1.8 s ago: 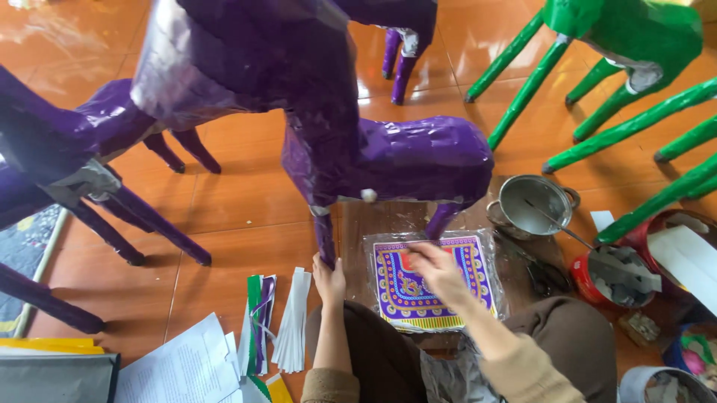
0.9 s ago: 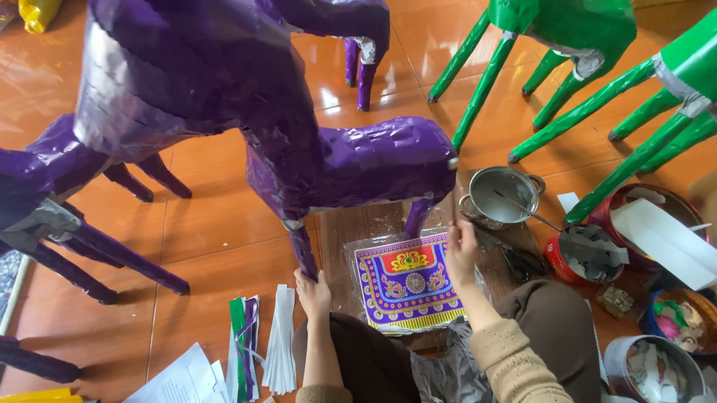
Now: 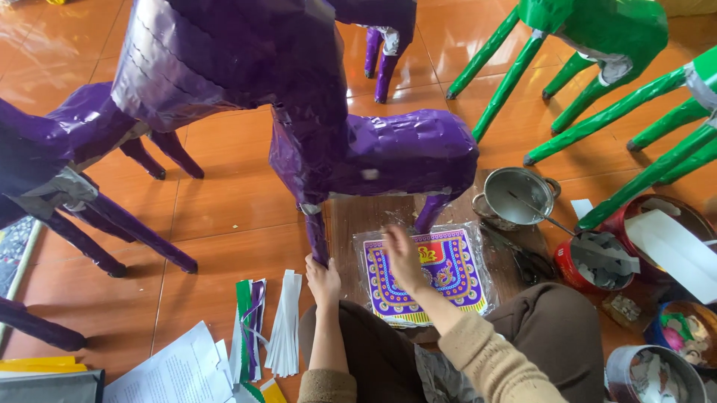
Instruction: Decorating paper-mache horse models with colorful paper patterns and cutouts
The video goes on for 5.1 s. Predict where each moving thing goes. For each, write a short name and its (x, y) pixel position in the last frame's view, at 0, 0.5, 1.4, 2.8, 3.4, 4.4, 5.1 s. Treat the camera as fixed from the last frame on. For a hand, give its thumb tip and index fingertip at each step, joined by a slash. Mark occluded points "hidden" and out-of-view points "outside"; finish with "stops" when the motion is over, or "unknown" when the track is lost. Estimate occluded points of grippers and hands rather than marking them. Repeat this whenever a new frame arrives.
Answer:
thin wooden glue stick: (384, 209) (401, 212) (470, 200) (438, 207) (525, 217) (501, 223) (468, 287)
left hand: (331, 260)/(316, 256) (330, 260)/(314, 256) (331, 260)/(315, 257) (331, 261)/(316, 257) (334, 269)/(310, 261) (390, 295)/(384, 282) (390, 298)/(385, 277)
right hand: (382, 236)/(377, 233) (396, 239)/(390, 237) (468, 223)/(466, 214) (433, 236)/(429, 236) (538, 236)/(538, 232) (510, 247)/(502, 244) (471, 283)/(460, 285)

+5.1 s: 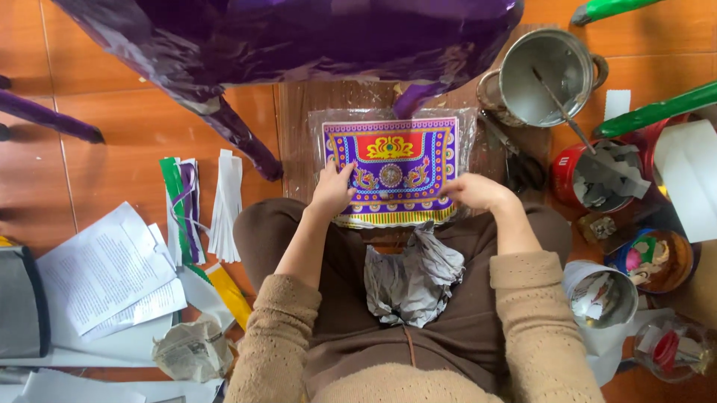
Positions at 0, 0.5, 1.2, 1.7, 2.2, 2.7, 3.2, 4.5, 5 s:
thin wooden glue stick: (446, 196) (454, 167) (429, 156) (482, 137) (543, 115) stops
gray scalloped paper cutout: hidden hidden hidden hidden hidden hidden hidden (662, 215) (580, 267)
bunch of gray scalloped paper cutouts: (612, 175) (612, 175) (612, 175) (612, 175) (612, 175) (612, 175) (613, 181) (646, 182) (641, 242)
left hand: (355, 191)/(351, 165) (354, 191)/(350, 165) (352, 195)/(351, 162) (352, 193)/(358, 162) (370, 191)/(369, 169) (366, 186)/(365, 171) (354, 187)/(356, 173) (357, 192)/(359, 177) (375, 208)/(380, 191)
right hand: (451, 190)/(438, 189) (459, 175)/(447, 171) (441, 166)/(429, 159) (573, 130)/(567, 132) (552, 153)/(551, 137) (523, 150)/(532, 124) (618, 162)/(617, 154) outside (636, 277)/(632, 278)

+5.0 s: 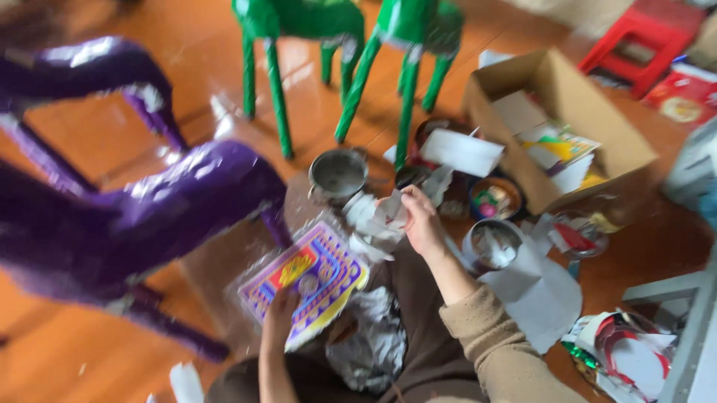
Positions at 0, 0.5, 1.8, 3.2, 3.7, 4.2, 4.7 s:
gray scalloped paper cutout: (383, 215) (344, 275) (433, 227) (398, 257) (342, 260) (363, 232) (362, 226)
left hand: (295, 296)/(296, 287) (313, 299)/(328, 285) (434, 296)/(424, 263) (395, 282)/(390, 285) (359, 287)/(353, 292) (362, 279)/(356, 280) (366, 264)/(362, 269)
right hand: (404, 197)/(403, 199) (350, 252)/(348, 241) (436, 214)/(456, 181) (407, 229)/(406, 213) (355, 282)/(359, 268) (370, 250)/(373, 240) (377, 265)/(361, 255)

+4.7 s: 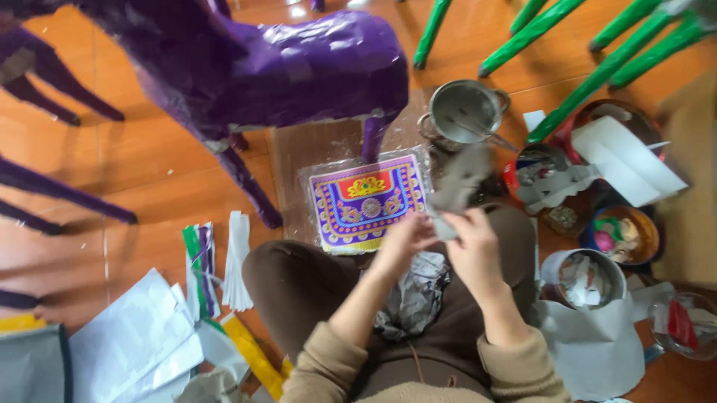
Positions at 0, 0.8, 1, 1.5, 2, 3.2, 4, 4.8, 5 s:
purple patterned paper saddle sheet: (371, 207) (371, 207) (371, 207) (371, 207) (371, 207) (371, 207) (369, 215) (356, 216) (362, 236)
gray scalloped paper cutout: (459, 188) (367, 211) (366, 211) (363, 209) (368, 212) (370, 215) (369, 218) (362, 223) (371, 241)
left hand: (441, 227)/(432, 227) (369, 230)/(364, 226) (366, 228)/(358, 224) (363, 224)/(349, 205) (362, 207)/(366, 189) (357, 214)/(360, 198) (357, 245)/(357, 237) (349, 220)/(325, 196) (353, 235)/(346, 231)
right hand: (450, 234)/(441, 217) (373, 214)/(365, 200) (374, 212)/(365, 200) (375, 212)/(366, 202) (375, 215)/(369, 206) (386, 228)/(383, 223) (398, 191)/(402, 194) (381, 206)/(375, 206) (393, 231)/(391, 211)

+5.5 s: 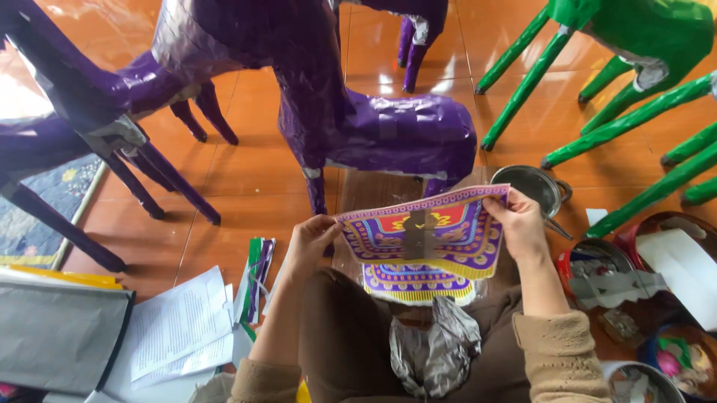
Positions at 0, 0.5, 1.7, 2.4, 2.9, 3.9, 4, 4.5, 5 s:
purple patterned paper saddle sheet: (421, 236) (399, 197) (390, 182) (391, 186) (391, 186) (388, 183) (384, 182) (386, 172) (391, 177)
gray scalloped paper cutout: (418, 238) (395, 196) (390, 180) (398, 187) (396, 187) (383, 179) (375, 179) hidden hidden
left hand: (343, 232)/(345, 226) (332, 167)/(332, 172) (326, 160)/(319, 165) (423, 127)/(410, 108) (420, 130)/(408, 113) (319, 177)/(304, 172) (323, 171)/(308, 169) (327, 155)/(317, 158) (335, 190)/(321, 196)
right hand: (479, 200)/(481, 195) (468, 162)/(470, 165) (455, 151)/(459, 156) (454, 156)/(460, 160) (453, 159)/(462, 163) (409, 178)/(407, 175) (381, 179)/(379, 176) (346, 157)/(348, 111) (338, 158)/(351, 97)

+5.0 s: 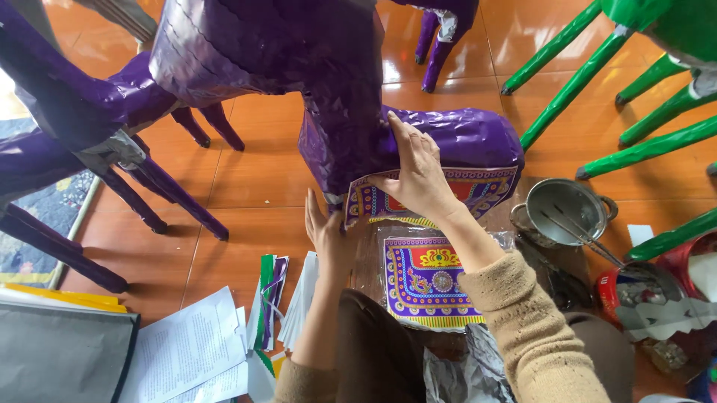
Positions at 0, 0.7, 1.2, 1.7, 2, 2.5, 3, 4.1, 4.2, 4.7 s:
purple patterned paper saddle sheet: (428, 199) (430, 219) (432, 216) (431, 214) (431, 210) stops
gray scalloped paper cutout: hidden (421, 238) (425, 225) (429, 211) (429, 208) (430, 209) (430, 206) (425, 210) stops
left hand: (365, 216)/(349, 221) (361, 237)/(354, 240) (360, 236)/(354, 236) (357, 218)/(353, 218) (354, 215)/(353, 217) (353, 216)/(353, 217) (351, 215)/(351, 218) (357, 236)/(356, 233) (358, 236)/(357, 234) (330, 249)/(334, 243)
right hand: (371, 182)/(392, 113) (363, 187)/(395, 113) (363, 182)/(395, 120) (374, 211)/(354, 192) (375, 209)/(353, 188) (369, 206)/(348, 188) (383, 210)/(365, 193) (513, 169)/(545, 139) (516, 169)/(544, 140) (548, 179)/(556, 166)

